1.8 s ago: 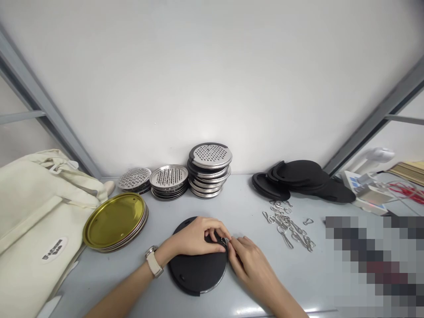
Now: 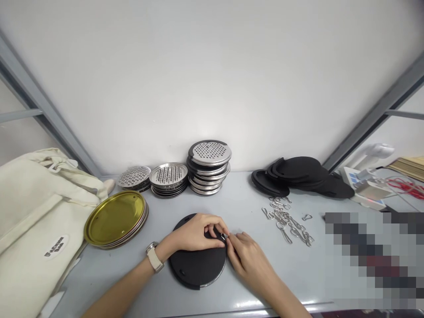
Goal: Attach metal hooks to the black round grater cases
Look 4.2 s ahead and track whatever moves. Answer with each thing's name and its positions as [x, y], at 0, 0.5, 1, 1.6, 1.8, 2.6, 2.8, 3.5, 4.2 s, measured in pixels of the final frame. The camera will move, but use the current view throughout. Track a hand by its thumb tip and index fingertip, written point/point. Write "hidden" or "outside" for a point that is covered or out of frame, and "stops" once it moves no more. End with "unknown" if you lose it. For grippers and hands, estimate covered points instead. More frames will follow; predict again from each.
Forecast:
small metal snap hook: [225, 236] [225, 237] [224, 236] [226, 236] [225, 236] [225, 244] stops
left hand: [223, 246]/[228, 236] [223, 246]/[229, 236] [223, 246]/[230, 236] [224, 246]/[229, 235] [223, 246]/[228, 234] [222, 256]/[228, 243] [221, 255]/[229, 244] [220, 257]/[224, 244] [221, 258]/[224, 235]
right hand: [229, 242]/[229, 252] [230, 243]/[229, 252] [230, 243]/[229, 252] [230, 242]/[230, 252] [229, 242]/[230, 253] [228, 249]/[230, 261] [227, 250]/[232, 263] [226, 253]/[233, 267] [228, 254]/[233, 266]

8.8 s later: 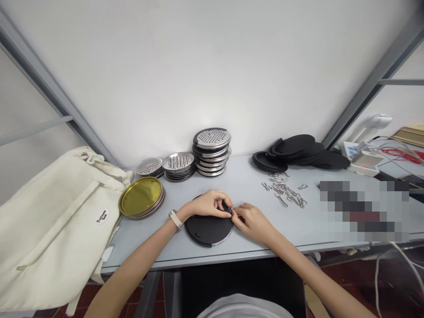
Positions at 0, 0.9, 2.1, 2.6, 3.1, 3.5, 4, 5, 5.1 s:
left hand: [230, 217]/[231, 209] [230, 217]/[233, 210] [231, 207]/[229, 208] [230, 207]/[228, 209] [229, 205]/[228, 208] [229, 206]/[228, 207] [229, 208]/[231, 204] [230, 217]/[234, 205] [230, 217]/[234, 206]
right hand: [233, 213]/[239, 223] [233, 212]/[240, 224] [233, 209]/[233, 216] [233, 211]/[231, 214] [234, 214]/[233, 216] [235, 214]/[233, 216] [234, 212]/[235, 218] [234, 213]/[238, 222] [234, 213]/[238, 222]

